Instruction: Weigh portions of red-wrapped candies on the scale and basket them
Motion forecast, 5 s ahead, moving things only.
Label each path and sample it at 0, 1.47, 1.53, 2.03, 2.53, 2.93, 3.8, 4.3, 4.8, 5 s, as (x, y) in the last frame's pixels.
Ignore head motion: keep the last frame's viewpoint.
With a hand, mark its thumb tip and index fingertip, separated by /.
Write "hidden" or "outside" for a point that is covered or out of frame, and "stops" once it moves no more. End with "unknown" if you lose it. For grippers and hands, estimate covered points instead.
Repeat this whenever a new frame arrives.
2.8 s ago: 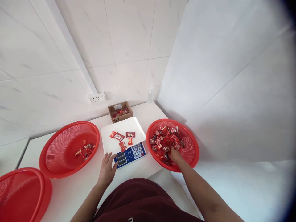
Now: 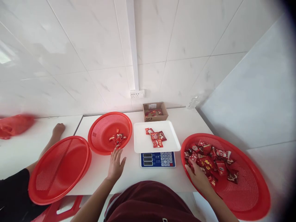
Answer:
red plastic basket: (110, 133) (111, 157) (111, 157) (88, 191) (51, 197) stops
red plastic basket: (60, 170) (51, 172) (52, 167) (89, 129) (102, 127) (106, 126) (114, 125) stops
bunch of red-wrapped candies: (155, 136) (155, 136) (155, 136) (155, 136) (155, 136) (155, 136) (155, 136) (154, 136) (127, 128) (117, 125)
left hand: (124, 156)/(122, 149) (91, 148)/(84, 148) (91, 149)/(85, 148) (83, 152)/(93, 144) (102, 141)/(96, 137) (98, 151)/(99, 142) (130, 143)/(130, 134) (159, 144)/(163, 138) unknown

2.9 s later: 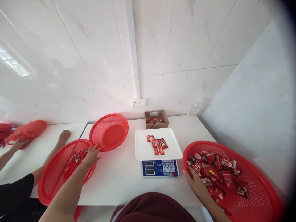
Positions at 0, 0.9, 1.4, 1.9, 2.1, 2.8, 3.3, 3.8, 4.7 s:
red plastic basket: (109, 132) (116, 132) stops
bunch of red-wrapped candies: (156, 143) (156, 143) (155, 143) (129, 135) (120, 131) (113, 135) stops
dark red-wrapped candy: (163, 143) (163, 143) (163, 143) (163, 143) (163, 143) (164, 144) (158, 147) hidden hidden
left hand: (100, 157)/(101, 148) (131, 149)/(132, 141) (160, 151)/(164, 146) unknown
right hand: (184, 171)/(185, 167) (184, 170)/(185, 166) (184, 170)/(185, 166) (184, 170)/(185, 167) (184, 170)/(185, 166) (184, 170)/(185, 166) (184, 170)/(185, 166) (187, 169)/(186, 165) (204, 174)/(202, 170)

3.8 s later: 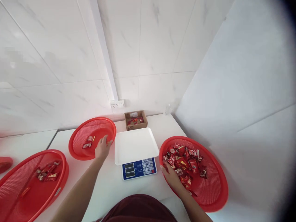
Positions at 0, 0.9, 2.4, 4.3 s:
handful of red-wrapped candies: hidden hidden (147, 151) (137, 149)
left hand: (111, 140)/(108, 135) (126, 166)/(126, 158) (126, 170)/(127, 163) (124, 171)/(125, 165)
right hand: (163, 165)/(162, 161) (177, 166)/(176, 163) (147, 147)/(149, 146) (179, 161)/(182, 158)

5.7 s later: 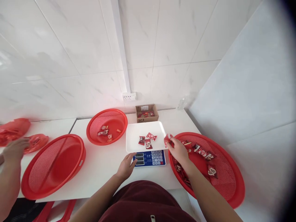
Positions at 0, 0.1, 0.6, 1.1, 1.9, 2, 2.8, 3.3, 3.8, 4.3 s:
red-wrapped candy: (168, 140) (159, 141) (153, 142) (156, 144) stops
small bunch of red candies: hidden hidden hidden (170, 154) (146, 164) (143, 165) (144, 166) (180, 154) hidden hidden
left hand: (135, 159)/(137, 154) (135, 159)/(136, 154) (132, 161)/(133, 155) (133, 161)/(135, 155) (148, 161)/(147, 157) (146, 160)/(145, 157) (147, 169)/(146, 162) (141, 163)/(140, 159) (124, 147)/(122, 141) (101, 142)/(89, 136)
right hand: (167, 142)/(168, 143) (159, 143)/(161, 142) (150, 138)/(150, 133) (169, 149)/(168, 147) (148, 164)/(145, 153) (151, 159)/(150, 151) (148, 160)/(146, 155) (181, 151)/(179, 147) (171, 166)/(173, 153) (178, 169)/(178, 160)

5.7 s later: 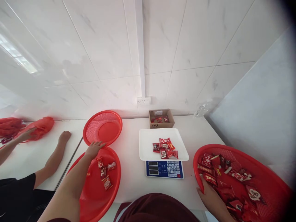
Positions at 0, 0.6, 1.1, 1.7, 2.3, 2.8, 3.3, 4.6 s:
red plastic basket: (103, 129) (108, 129) (120, 131) stops
red plastic basket: (94, 184) (75, 183) stops
red-wrapped candy: (173, 154) (173, 154) (173, 154) (173, 154) (173, 154) (172, 152) (174, 150) (146, 165)
left hand: (95, 149)/(105, 144) (123, 142)/(120, 137) (133, 146)/(133, 139) (158, 152)/(160, 144) (138, 138)/(139, 132) (161, 157)/(167, 154) unknown
right hand: (200, 186)/(199, 176) (199, 185)/(199, 176) (198, 185)/(200, 175) (198, 185)/(199, 175) (194, 178)/(197, 167) (175, 155)/(170, 149) (171, 151)/(171, 147) (167, 149)/(165, 146)

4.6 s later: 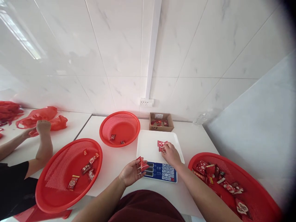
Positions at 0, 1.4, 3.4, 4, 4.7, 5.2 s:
handful of red-wrapped candies: (162, 146) (126, 123) stops
red-wrapped candy: (143, 164) (131, 148) hidden hidden hidden hidden
red candy packet: hidden hidden (232, 194) (165, 149) (161, 150) (161, 150)
left hand: (140, 160)/(142, 158) (127, 146)/(129, 144) (156, 169)/(157, 160) (162, 177)/(162, 171) (155, 175)/(153, 170) (159, 176)/(157, 171)
right hand: (164, 151)/(162, 149) (158, 139)/(156, 136) (227, 188)/(228, 186) (173, 150)/(173, 147) (220, 177)/(221, 175) unknown

